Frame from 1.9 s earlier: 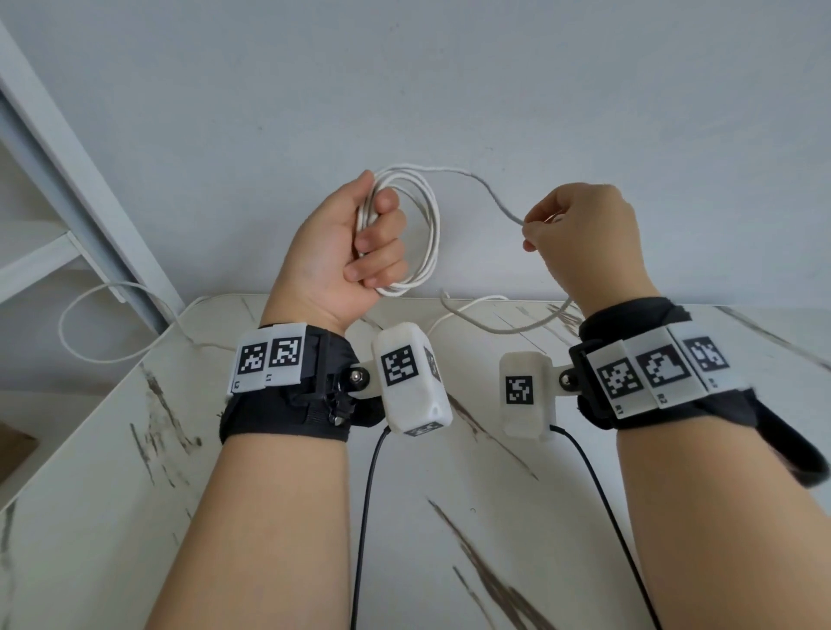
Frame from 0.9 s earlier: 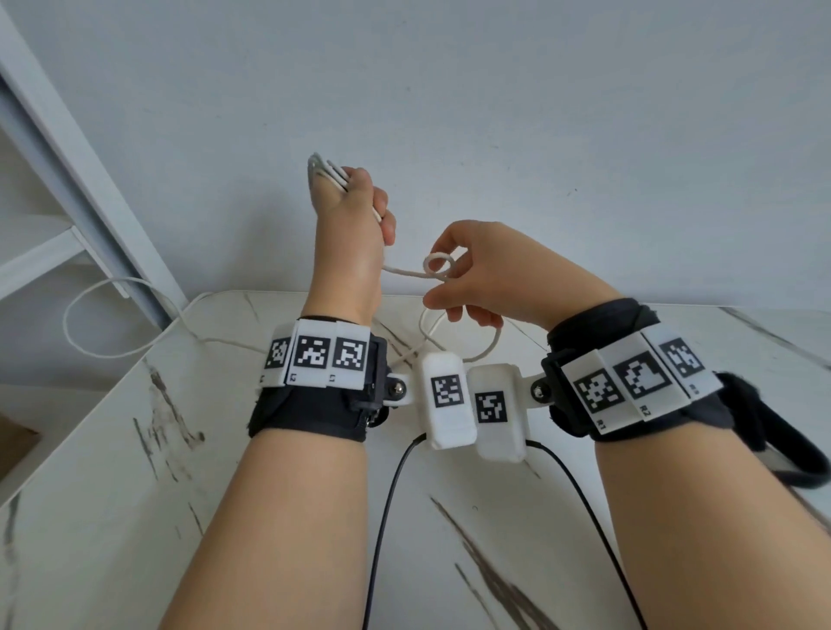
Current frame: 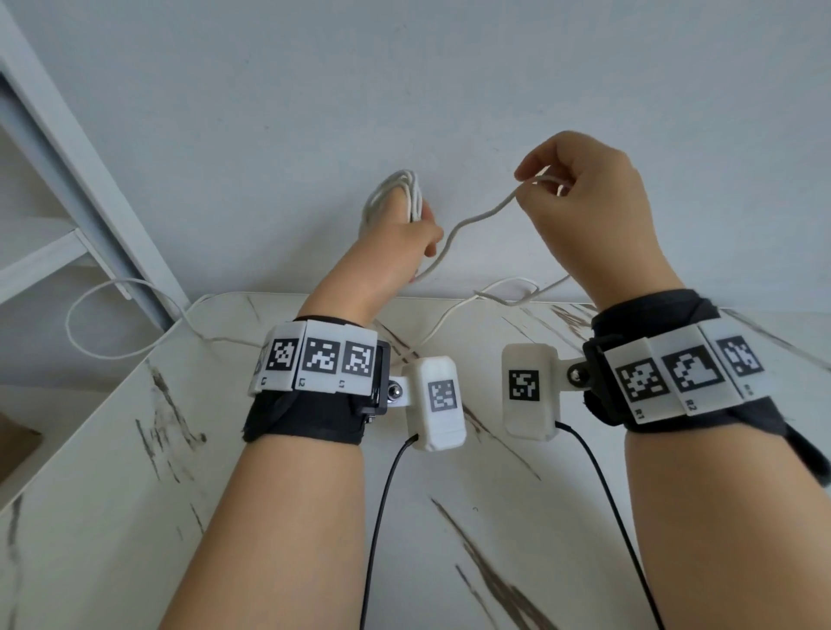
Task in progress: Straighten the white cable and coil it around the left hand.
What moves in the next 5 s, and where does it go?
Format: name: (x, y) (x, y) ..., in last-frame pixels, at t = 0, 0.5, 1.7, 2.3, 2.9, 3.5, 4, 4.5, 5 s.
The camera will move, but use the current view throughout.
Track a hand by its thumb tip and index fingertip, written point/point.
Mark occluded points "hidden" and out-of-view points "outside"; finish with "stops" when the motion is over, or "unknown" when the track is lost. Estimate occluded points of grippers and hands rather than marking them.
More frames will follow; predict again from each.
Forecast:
white cable: (400, 201) (447, 228) (447, 228) (383, 203) (402, 206) (369, 212) (259, 204) (304, 216) (419, 235)
left hand: (424, 232)/(428, 224) (467, 229)/(457, 264) (432, 151)/(403, 221) (328, 150)/(328, 210) (348, 160)/(344, 204) (332, 185)/(329, 184) (303, 190)/(297, 191) (348, 206)/(353, 211) (433, 253)/(430, 262)
right hand: (543, 195)/(520, 182) (534, 181)/(532, 177) (504, 237)/(491, 216) (499, 216)/(513, 240) (495, 247)/(511, 279) (442, 310)/(430, 316) (458, 313)/(396, 313) (450, 269)/(422, 271) (476, 207)/(491, 208)

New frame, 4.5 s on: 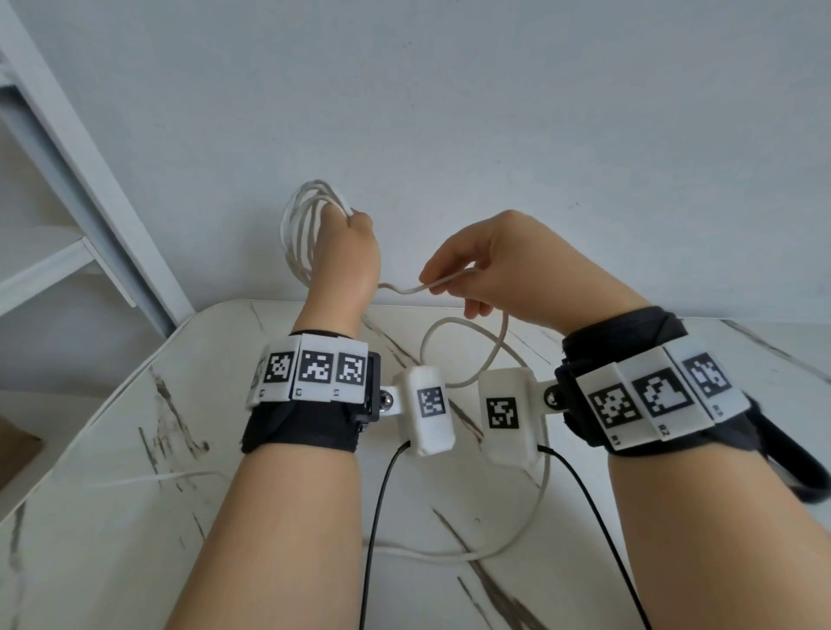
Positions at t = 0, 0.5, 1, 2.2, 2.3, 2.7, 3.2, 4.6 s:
white cable: (309, 227) (422, 246) (374, 211) (377, 210) (375, 216) (363, 228) (364, 231) (374, 217)
left hand: (352, 217)/(357, 222) (436, 263)/(433, 272) (430, 213)/(406, 234) (325, 156)/(323, 201) (321, 166)/(321, 205) (313, 185)/(314, 215) (314, 190)/(318, 216) (347, 168)/(346, 182)
right hand: (453, 280)/(425, 282) (479, 219)/(493, 221) (505, 258)/(513, 248) (496, 234)/(513, 257) (498, 225)/(503, 244) (517, 198)/(504, 188) (534, 178)/(528, 174) (447, 275)/(447, 279)

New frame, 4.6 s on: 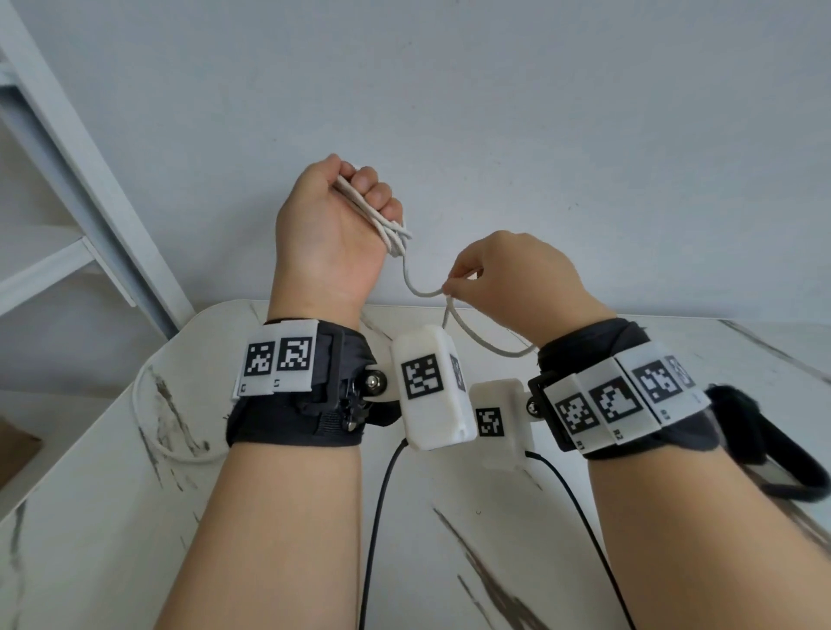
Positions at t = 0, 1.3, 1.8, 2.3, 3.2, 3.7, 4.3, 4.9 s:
white cable: (374, 217) (405, 210) (425, 203) (337, 206) (440, 232) (368, 202) (338, 192) (355, 195)
left hand: (347, 169)/(347, 182) (436, 215)/(437, 240) (461, 219)/(450, 231) (357, 198)/(357, 216) (407, 165)/(394, 214) (310, 161)/(312, 202) (277, 173)/(283, 207) (346, 157)/(346, 166)
right hand: (447, 275)/(447, 279) (486, 208)/(481, 192) (501, 173)/(521, 206) (519, 186)/(516, 202) (521, 193)/(527, 237) (483, 215)/(499, 239) (508, 233)/(508, 235) (442, 266)/(433, 268)

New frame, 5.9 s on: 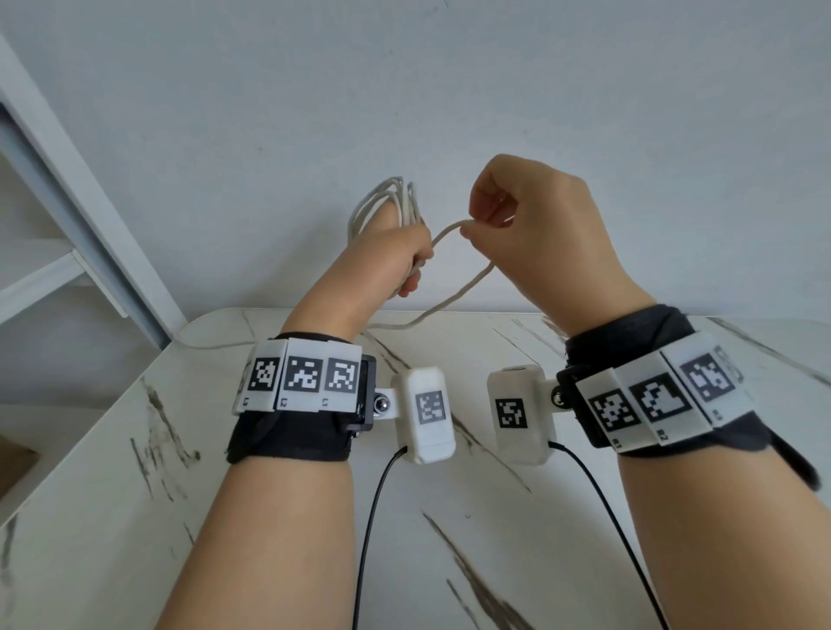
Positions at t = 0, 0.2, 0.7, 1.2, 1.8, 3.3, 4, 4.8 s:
white cable: (392, 208) (379, 207) (322, 201) (327, 209) (453, 272) (337, 228) (296, 195) (400, 229)
left hand: (423, 247)/(420, 241) (432, 238)/(412, 229) (379, 196)/(364, 207) (384, 212)/(370, 217) (472, 249)/(447, 286) (296, 187)/(294, 199) (332, 186)/(335, 196) (415, 242)/(429, 258)
right hand: (480, 225)/(478, 216) (491, 242)/(476, 229) (466, 200)/(470, 242) (488, 207)/(529, 235) (518, 169)/(526, 192) (466, 290)/(454, 303) (419, 294)/(456, 312) (471, 223)/(483, 240)

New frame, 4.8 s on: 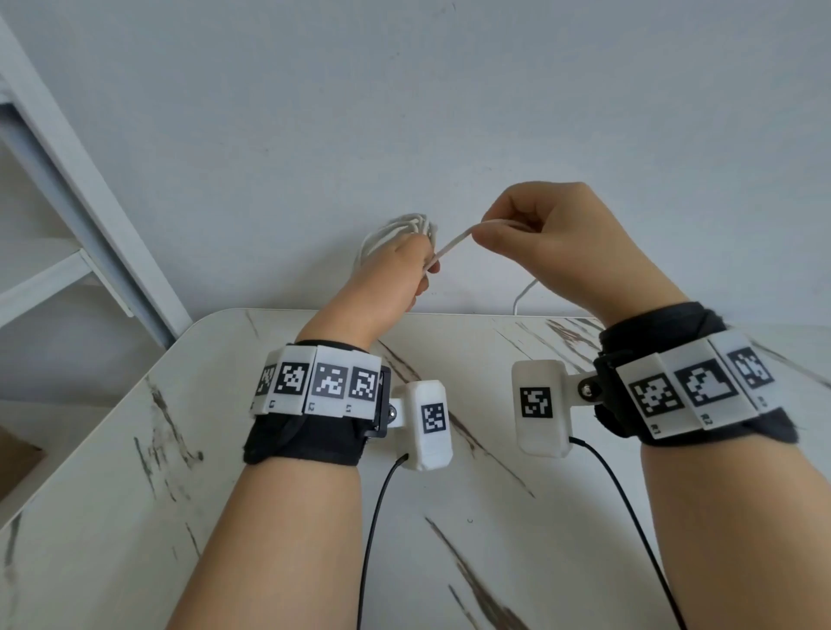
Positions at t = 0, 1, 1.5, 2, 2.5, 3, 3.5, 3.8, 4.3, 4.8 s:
white cable: (405, 231) (351, 239) (391, 220) (369, 223) (328, 221) (353, 201) (434, 266) (445, 261) (420, 230) (407, 217)
left hand: (420, 244)/(434, 261) (318, 208)/(337, 219) (343, 191)/(363, 204) (337, 186)/(348, 194) (306, 189)/(322, 199) (390, 197)/(399, 216) (458, 210)/(458, 268) (462, 222)/(458, 265) (385, 158)/(392, 216) (358, 151)/(368, 205)
right hand: (476, 226)/(488, 243) (520, 186)/(525, 210) (516, 225)/(502, 229) (441, 283)/(425, 283) (426, 294)/(431, 298) (452, 213)/(446, 215) (491, 175)/(506, 170) (491, 177)/(518, 184) (503, 197)/(496, 214) (471, 223)/(452, 202)

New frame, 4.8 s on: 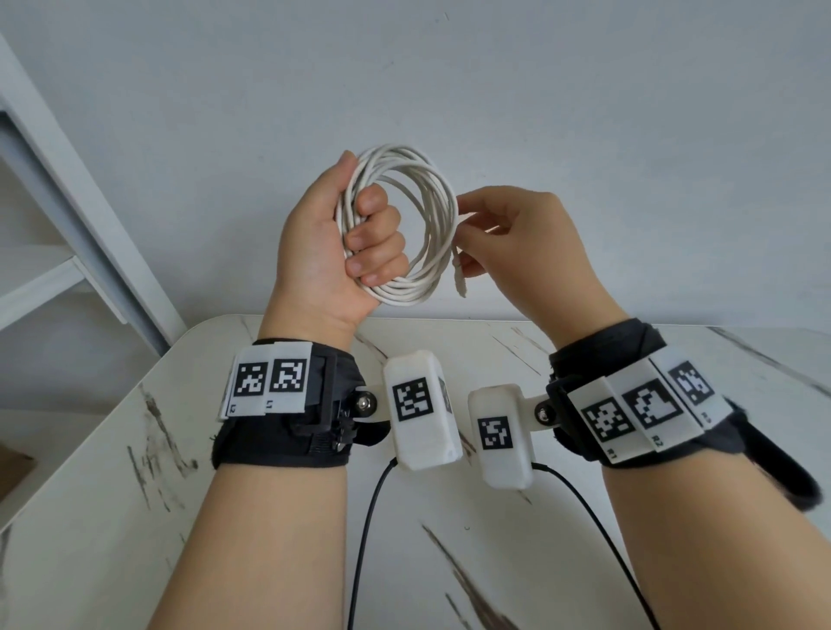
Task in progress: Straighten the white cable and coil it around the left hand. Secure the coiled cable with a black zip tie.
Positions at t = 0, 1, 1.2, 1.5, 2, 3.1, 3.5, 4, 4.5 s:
white cable: (403, 225) (411, 225) (420, 234) (430, 241) (427, 275) (496, 439) (606, 461) (622, 471) (557, 470)
black strap tie: (782, 461) (782, 461) (782, 461) (782, 461) (782, 461) (782, 461) (782, 461) (782, 461) (701, 472)
left hand: (354, 159)/(363, 213) (341, 147)/(368, 214) (359, 148)/(382, 222) (398, 173)/(412, 221) (391, 189)/(417, 252) (463, 281)/(423, 390) (583, 316)/(562, 411) (609, 334)/(583, 432) (541, 336)/(511, 428)
right hand: (466, 230)/(447, 209) (436, 216)/(442, 248) (444, 220)/(440, 246) (456, 220)/(455, 250) (453, 241)/(455, 263) (561, 366)/(521, 303) (767, 367)/(727, 347) (811, 455)/(691, 415) (704, 432)/(662, 409)

